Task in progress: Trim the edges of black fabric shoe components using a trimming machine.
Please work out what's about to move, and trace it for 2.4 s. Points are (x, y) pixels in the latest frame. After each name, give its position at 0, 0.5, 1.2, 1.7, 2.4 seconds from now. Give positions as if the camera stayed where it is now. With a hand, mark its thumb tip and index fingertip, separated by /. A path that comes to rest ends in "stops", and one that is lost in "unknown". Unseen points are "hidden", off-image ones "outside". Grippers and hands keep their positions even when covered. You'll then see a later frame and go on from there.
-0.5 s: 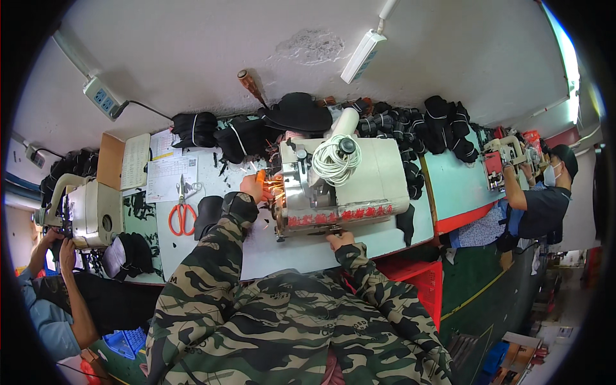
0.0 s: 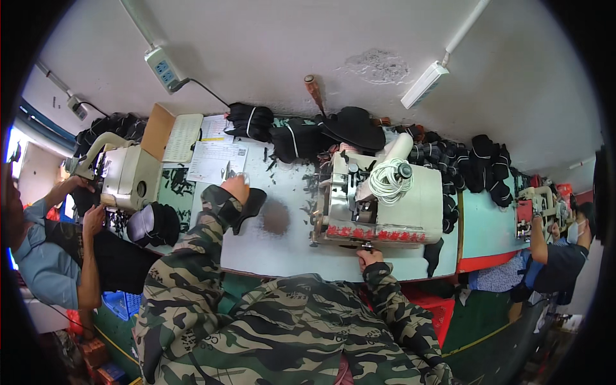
black fabric shoe pieces: (249, 206) (255, 210) (330, 243) (333, 238) (343, 239)
left hand: (256, 185)/(250, 180) (260, 207)/(248, 198) (332, 220)/(333, 222) (343, 211)/(337, 208) (339, 215)/(334, 216)
right hand: (358, 252)/(361, 254) (360, 255)/(360, 260) (340, 248)/(334, 246) (339, 237)/(337, 248) (345, 243)/(345, 243)

